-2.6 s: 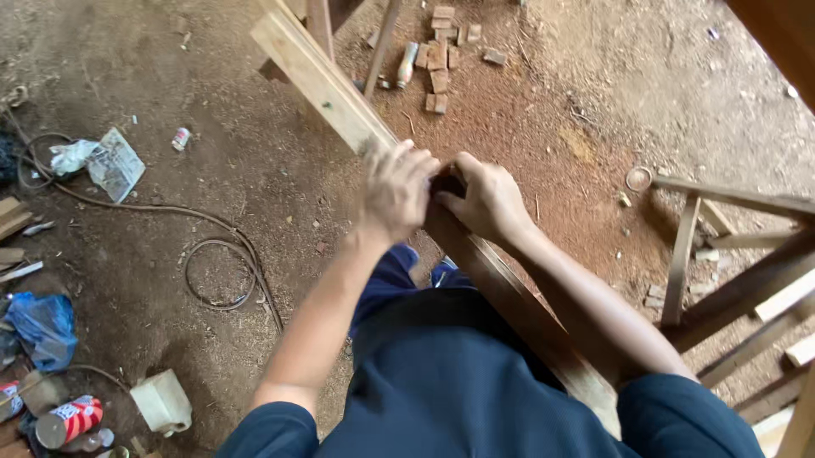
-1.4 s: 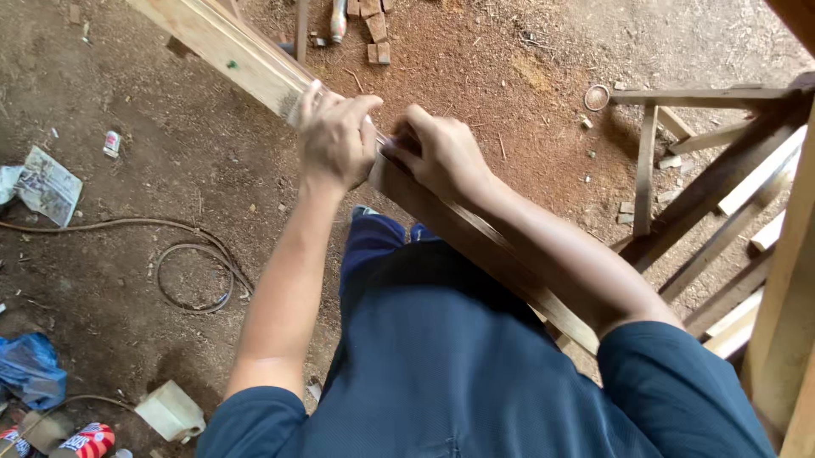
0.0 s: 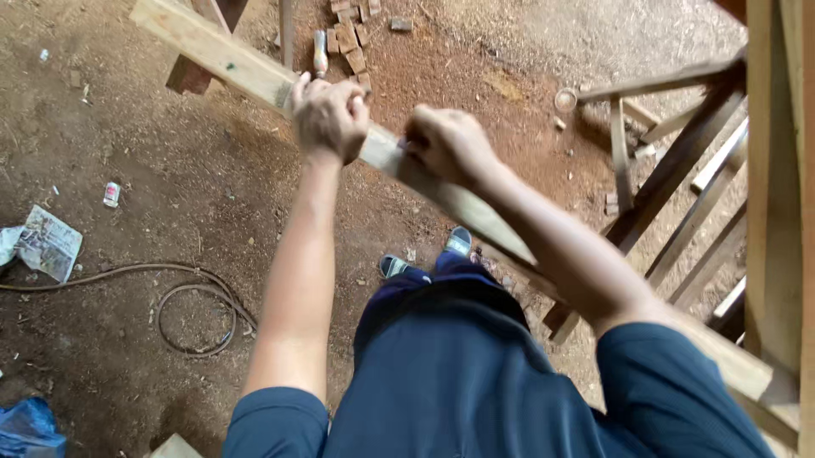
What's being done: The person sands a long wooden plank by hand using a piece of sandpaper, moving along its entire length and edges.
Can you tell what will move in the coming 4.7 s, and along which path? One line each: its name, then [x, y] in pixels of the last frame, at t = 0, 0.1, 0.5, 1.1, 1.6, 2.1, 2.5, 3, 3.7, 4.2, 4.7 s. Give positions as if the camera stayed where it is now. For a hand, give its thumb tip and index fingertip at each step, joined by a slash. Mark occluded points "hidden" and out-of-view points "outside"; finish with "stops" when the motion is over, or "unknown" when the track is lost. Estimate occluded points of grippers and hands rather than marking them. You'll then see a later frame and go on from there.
dark folded sandpaper: [410, 142] [421, 152] [531, 223] [563, 232] [507, 199] [553, 225] [595, 258] [548, 259] [561, 243] [664, 323] [564, 243]
long pale wooden plank: [439, 188] [440, 190] [484, 227] [475, 216] [458, 204] [458, 190] [477, 204] [496, 230] [468, 202] [478, 223] [496, 230]
left hand: [351, 95]/[359, 102] [353, 94]/[359, 101] [424, 145]/[419, 137] [437, 151]/[439, 146] [436, 146]/[434, 143] [435, 133]/[432, 134] [441, 130]/[437, 131] [509, 273]/[520, 225] [522, 262]/[505, 216] [501, 247]/[492, 225] [511, 264]/[518, 229]
right hand: [406, 136]/[413, 135] [419, 158]/[428, 149] [521, 223]/[528, 207] [554, 243]/[560, 227] [498, 210]/[514, 197] [550, 225]/[561, 217] [606, 256]/[598, 235] [564, 249]/[566, 254] [566, 243]/[567, 237] [655, 327]/[655, 325] [556, 249]/[567, 245]

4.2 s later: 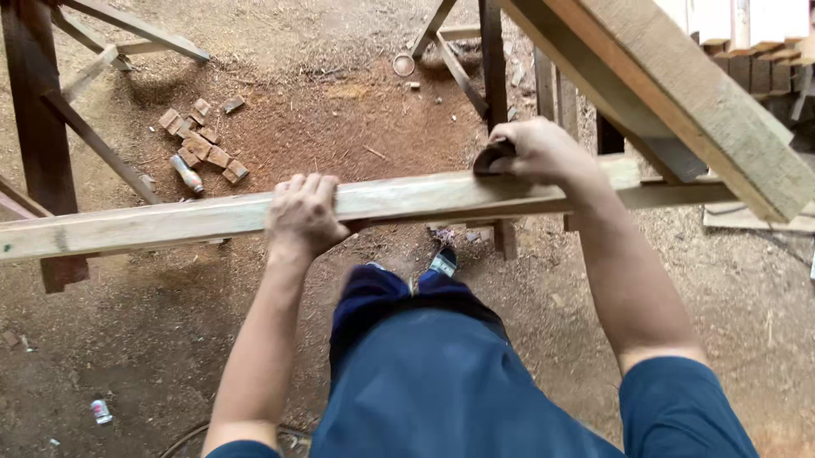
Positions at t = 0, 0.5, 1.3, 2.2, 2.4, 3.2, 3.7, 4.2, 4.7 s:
dark folded sandpaper: [493, 158] [380, 166] [432, 163] [445, 166] [479, 154] [486, 153] [481, 153] [474, 141] [478, 137]
long pale wooden plank: [312, 207] [326, 201] [334, 202] [329, 206] [331, 208] [337, 215] [347, 206] [352, 193] [338, 193]
left hand: [348, 208]/[326, 199] [366, 214]/[341, 186] [350, 197]/[342, 189] [358, 200]/[345, 178] [418, 229]/[413, 180] [400, 181]/[402, 172] [411, 151]/[404, 169] [369, 183]/[356, 182] [433, 220]/[397, 160]
right hand: [490, 167]/[490, 165] [378, 175]/[384, 165] [420, 171]/[436, 160] [433, 174]/[454, 157] [470, 151]/[487, 145] [464, 155]/[490, 147] [457, 155]/[490, 148] [454, 134]/[482, 131] [458, 139]/[488, 131]

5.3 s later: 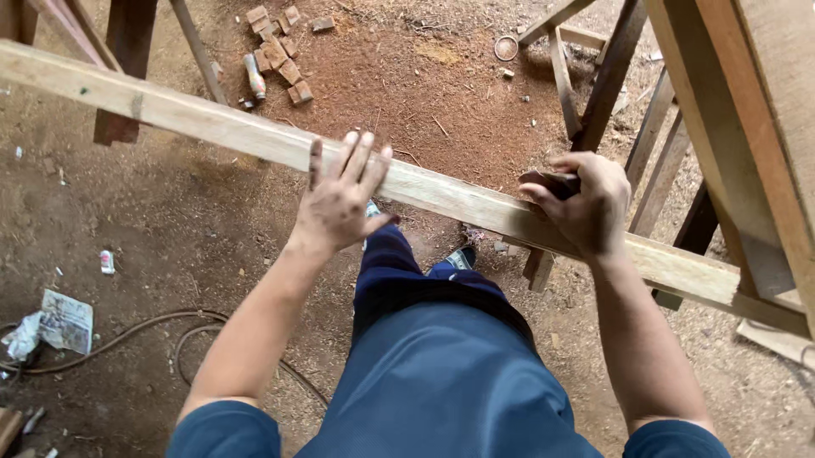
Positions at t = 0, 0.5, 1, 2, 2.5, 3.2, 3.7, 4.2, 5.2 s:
dark folded sandpaper: [550, 183] [411, 150] [357, 131] [414, 139] [344, 116] [334, 116] [269, 97] [323, 113] [313, 118]
long pale wooden plank: [388, 178] [370, 173] [353, 162] [342, 153] [335, 149] [327, 143] [345, 150] [343, 149] [348, 167]
left hand: [396, 223]/[388, 147] [345, 185]/[328, 117] [315, 174]/[287, 129] [314, 173]/[287, 125] [311, 168]/[282, 117] [284, 170]/[270, 72] [278, 157]/[249, 110] [279, 158]/[245, 112] [266, 150]/[228, 61]
right hand: [524, 185]/[553, 172] [405, 163]/[402, 150] [345, 138]/[350, 127] [406, 148]/[403, 131] [332, 127]/[347, 117] [318, 123]/[337, 113] [262, 105]/[274, 90] [310, 118]/[325, 106] [302, 129]/[322, 110]

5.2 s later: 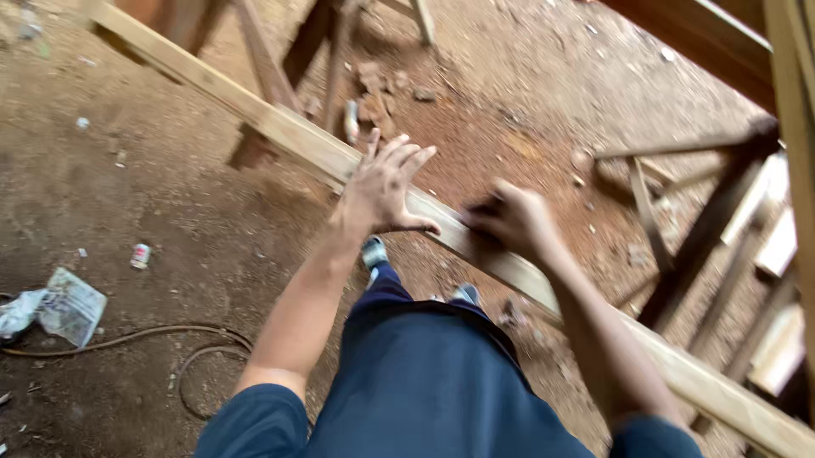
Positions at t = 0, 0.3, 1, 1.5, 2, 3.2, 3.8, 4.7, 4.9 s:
dark folded sandpaper: [481, 211] [495, 226] [391, 174] [409, 183] [359, 159] [280, 113] [283, 114] [295, 123] [344, 149]
long pale wooden plank: [516, 271] [500, 271] [438, 235] [430, 228] [421, 217] [413, 220] [409, 218] [411, 227] [411, 230]
left hand: [438, 231]/[429, 147] [407, 181]/[378, 176] [315, 106]/[315, 121] [311, 107]/[299, 74] [235, 82]/[266, 82] [236, 110]/[275, 96] [232, 111]/[274, 96] [236, 108]/[274, 88] [231, 105]/[272, 89]
right hand: [469, 219]/[492, 207] [479, 234]/[493, 228] [377, 173]/[400, 169] [398, 188]/[414, 179] [348, 164]/[364, 152] [278, 116]/[293, 114] [278, 126]/[284, 109] [287, 127]/[301, 122] [330, 151]/[347, 146]

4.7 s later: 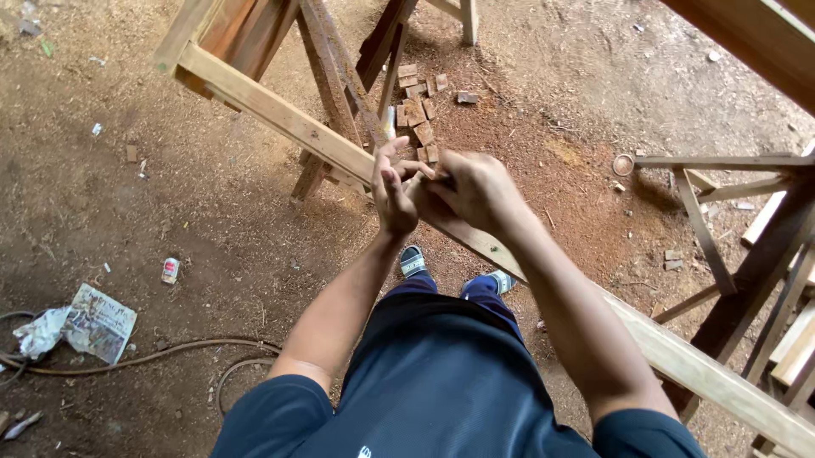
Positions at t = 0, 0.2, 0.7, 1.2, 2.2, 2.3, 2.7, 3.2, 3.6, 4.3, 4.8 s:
dark folded sandpaper: [439, 182] [500, 212] [467, 193] [445, 178] [506, 205] [510, 210] [530, 225] [565, 246] [513, 211] [576, 259] [606, 251]
long pale wooden plank: [592, 303] [595, 306] [593, 304] [602, 294] [598, 297] [607, 307] [620, 311] [593, 304] [609, 308] [627, 331] [629, 313]
left hand: [386, 172]/[403, 137] [380, 169]/[401, 138] [383, 167]/[400, 136] [387, 159]/[403, 146] [366, 134]/[381, 123] [386, 134]/[377, 115] [456, 163]/[446, 130] [459, 159]/[447, 155] [459, 155]/[446, 163] [520, 209]/[507, 213] [532, 207]/[512, 197]
right hand: [430, 186]/[448, 180] [483, 213]/[501, 207] [456, 195]/[482, 189] [440, 176]/[458, 180] [501, 212]/[521, 213] [496, 210]/[515, 207] [519, 226]/[538, 221] [541, 243]/[566, 242] [503, 217]/[528, 210] [559, 265]/[590, 253] [591, 256]/[623, 252]

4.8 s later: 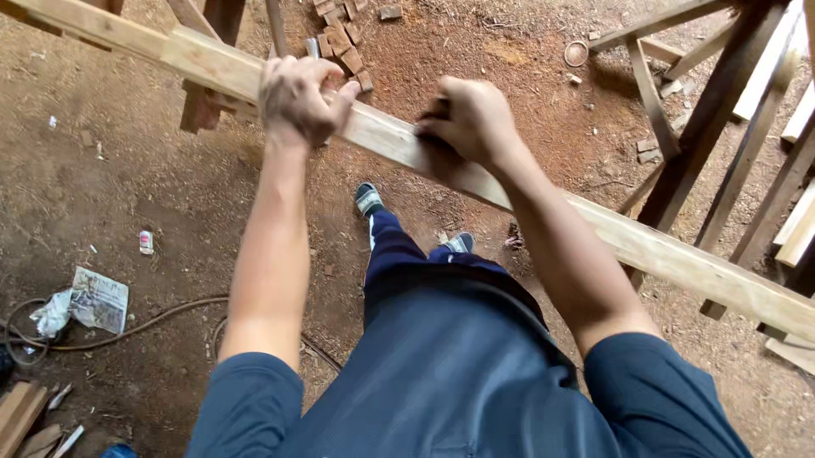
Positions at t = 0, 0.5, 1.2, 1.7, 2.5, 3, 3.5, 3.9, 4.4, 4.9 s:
dark folded sandpaper: [433, 116] [513, 181] [425, 152] [420, 143] [517, 185] [537, 199] [544, 196] [564, 209] [584, 210] [702, 263]
long pale wooden plank: [484, 182] [496, 209] [477, 204] [456, 198] [463, 197] [518, 222] [512, 218] [507, 220] [516, 219] [509, 217]
left hand: [348, 84]/[337, 83] [413, 139]/[409, 137] [399, 134]/[396, 108] [404, 140]/[388, 91] [413, 147]/[405, 124] [410, 144]/[401, 135] [453, 167]/[463, 152] [451, 164]/[454, 162] [497, 194]/[486, 189] [548, 209]/[534, 196]
right hand: [421, 125]/[448, 113] [508, 189]/[521, 182] [419, 148]/[438, 149] [417, 141]/[434, 142] [510, 186]/[529, 194] [532, 207]/[551, 203] [542, 208]/[562, 196] [564, 224]/[574, 208] [570, 223]/[583, 212] [686, 273]/[699, 257]

